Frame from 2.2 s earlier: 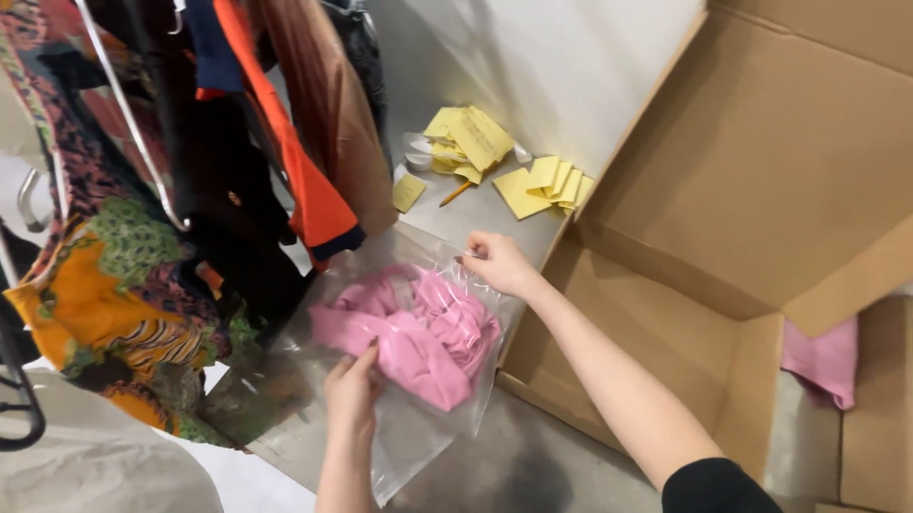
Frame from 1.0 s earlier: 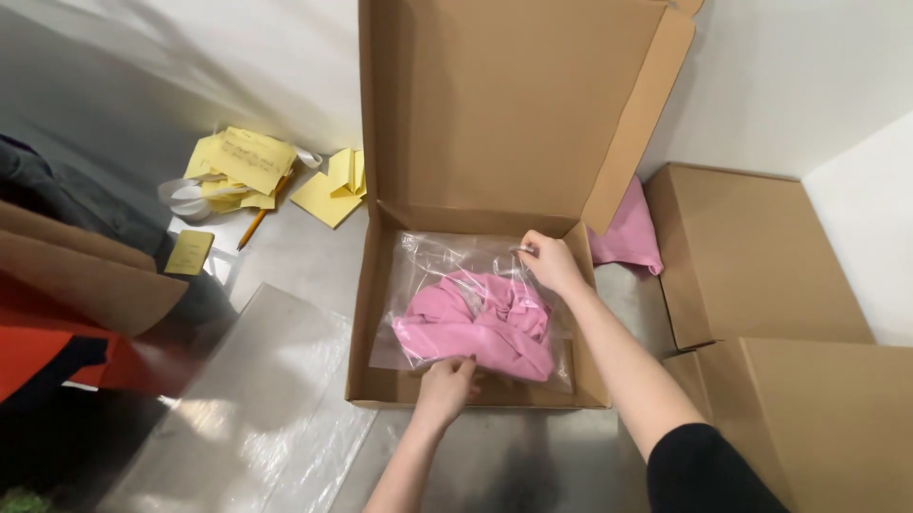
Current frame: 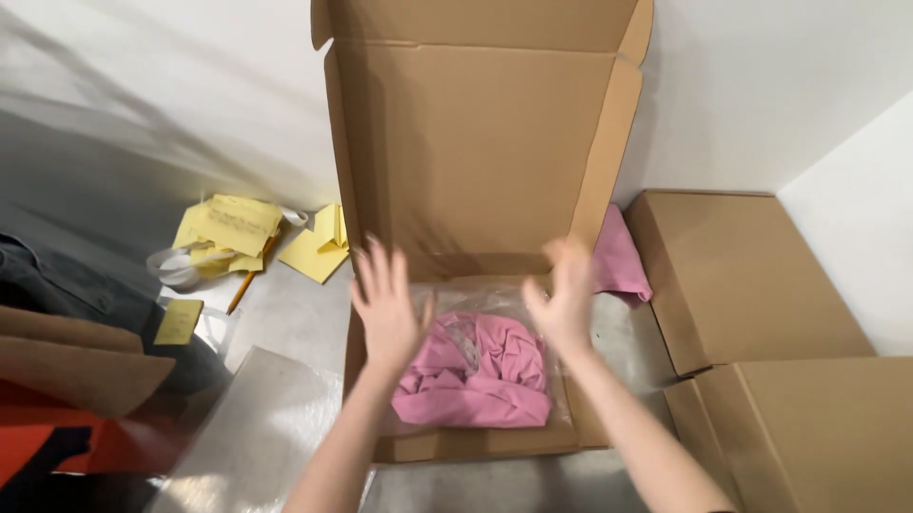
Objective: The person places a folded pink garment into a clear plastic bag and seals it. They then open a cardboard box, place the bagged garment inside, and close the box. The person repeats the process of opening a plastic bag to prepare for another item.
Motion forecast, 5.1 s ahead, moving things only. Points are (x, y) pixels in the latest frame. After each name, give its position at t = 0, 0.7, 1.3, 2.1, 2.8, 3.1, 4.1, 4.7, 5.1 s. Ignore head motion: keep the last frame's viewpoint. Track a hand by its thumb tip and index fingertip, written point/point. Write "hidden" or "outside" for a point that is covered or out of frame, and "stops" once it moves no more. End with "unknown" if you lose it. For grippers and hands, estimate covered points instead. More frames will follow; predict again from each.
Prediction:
brown cardboard mailer box: (474, 278) (473, 266) (480, 364) (471, 379) (489, 369) (490, 324) (479, 282) (480, 289) (475, 298)
left hand: (432, 293)/(399, 249) (344, 236)/(347, 242) (353, 497)/(327, 493) outside/(368, 484) (302, 453)/(301, 401) (305, 338)/(308, 361) (305, 285)/(298, 300) (343, 308)/(319, 278) (360, 326)/(307, 279)
right hand: (532, 280)/(544, 249) (597, 226)/(598, 248) (651, 449)/(694, 384) (613, 508)/(614, 457) (704, 395)/(679, 363) (692, 305)/(675, 295) (689, 254)/(671, 257) (685, 292)/(658, 230) (640, 318)/(678, 235)

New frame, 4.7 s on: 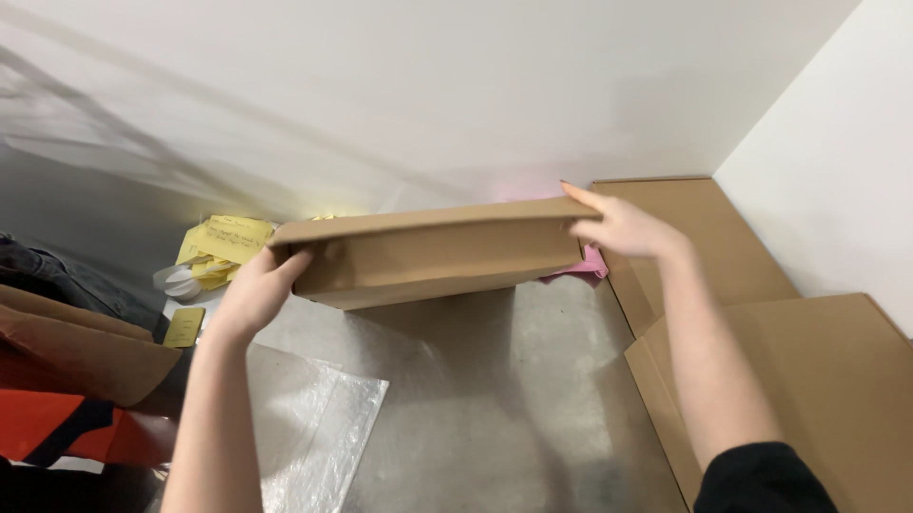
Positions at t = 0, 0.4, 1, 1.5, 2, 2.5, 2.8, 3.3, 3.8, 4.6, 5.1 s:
brown cardboard mailer box: (435, 252) (432, 261) (446, 345) (442, 356) (442, 357) (443, 359) (438, 372) (442, 398) (614, 408) outside outside
left hand: (316, 248)/(300, 238) (332, 267)/(291, 244) (325, 400)/(300, 378) (409, 411)/(382, 384) (406, 331)/(377, 305) (369, 409)/(335, 394) (349, 433)/(346, 409) unknown
right hand: (583, 229)/(563, 188) (553, 254)/(578, 189) (574, 358)/(594, 313) (497, 394)/(516, 360) (473, 323)/(491, 293) (527, 375)/(546, 366) (557, 390)/(548, 379) (601, 411)/(602, 382) (873, 474)/(852, 431) outside outside

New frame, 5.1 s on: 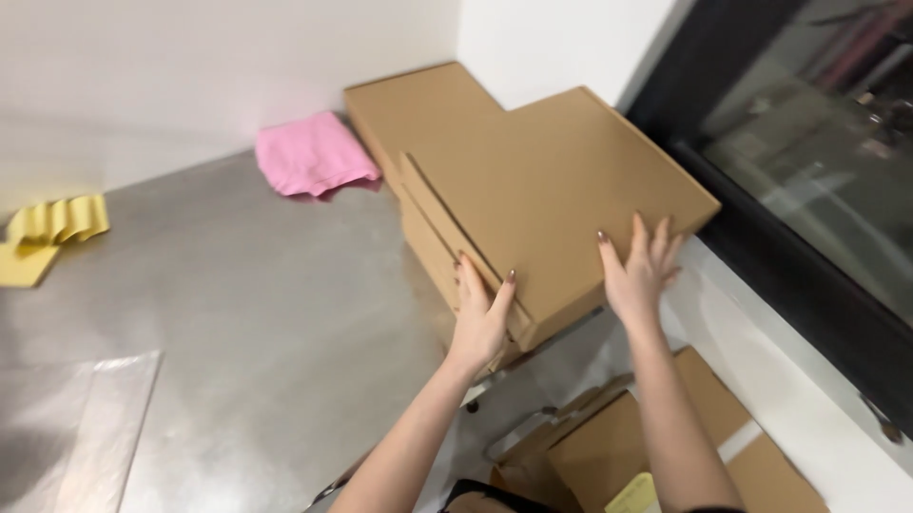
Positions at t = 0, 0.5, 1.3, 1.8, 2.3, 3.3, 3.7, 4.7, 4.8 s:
brown cardboard mailer box: (549, 207) (294, 216) stops
empty clear plastic zip bag: (64, 442) (64, 442) (66, 483) (71, 505) (164, 388) (143, 401) (139, 399) (133, 403) (127, 408)
left hand: (510, 271)/(459, 257) (303, 365)/(286, 359) (35, 493)/outside outside outside (64, 415)/(10, 417) (58, 412)/(2, 415) (231, 363)/(217, 372) (257, 360)/(238, 369)
right hand: (598, 238)/(634, 215) (328, 344)/(316, 315) (95, 405)/(143, 378) (104, 414)/(119, 417) (235, 279)/(238, 282) (217, 311)/(230, 288) (214, 316)/(232, 295) (236, 322)/(241, 316) (230, 322)/(237, 319)

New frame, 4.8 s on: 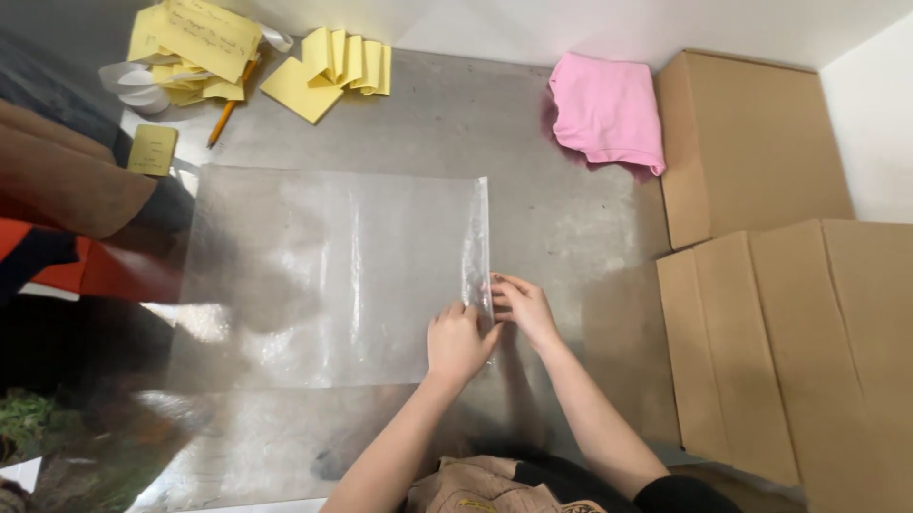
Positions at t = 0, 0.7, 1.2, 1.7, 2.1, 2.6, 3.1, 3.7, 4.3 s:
left hand: (498, 330)/(474, 325) (485, 330)/(471, 331) (484, 330)/(471, 332) (474, 327)/(468, 330) (474, 323)/(469, 328) (477, 322)/(471, 327) (484, 321)/(475, 329) (491, 333)/(476, 331) (491, 334)/(478, 332)
right hand: (492, 280)/(489, 274) (495, 289)/(488, 282) (496, 298)/(487, 287) (493, 308)/(485, 292) (495, 312)/(488, 305) (487, 307)/(484, 308) (490, 312)/(484, 309) (495, 320)/(486, 313) (494, 320)/(484, 312)

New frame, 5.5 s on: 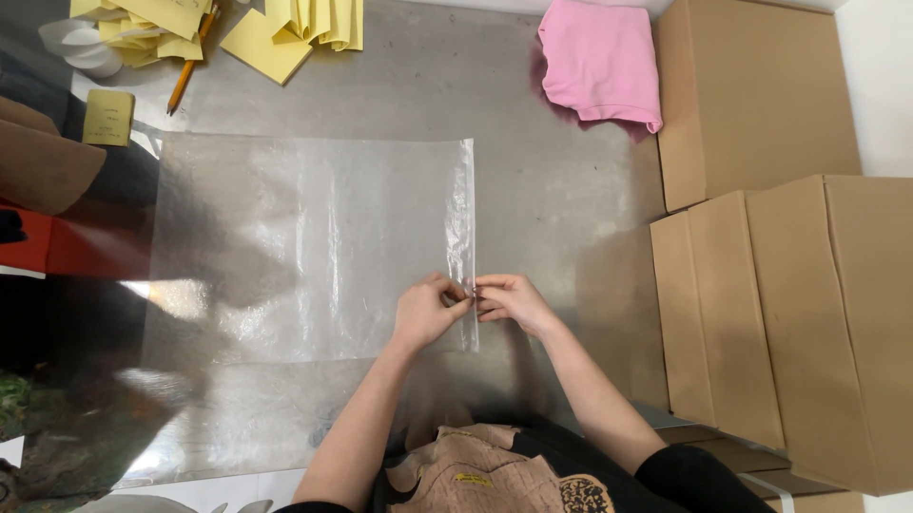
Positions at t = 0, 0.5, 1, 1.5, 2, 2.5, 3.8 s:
left hand: (475, 304)/(463, 302) (479, 303)/(461, 304) (474, 304)/(461, 303) (469, 306)/(462, 303) (467, 305)/(463, 301) (472, 312)/(462, 304) (462, 324)/(461, 312)

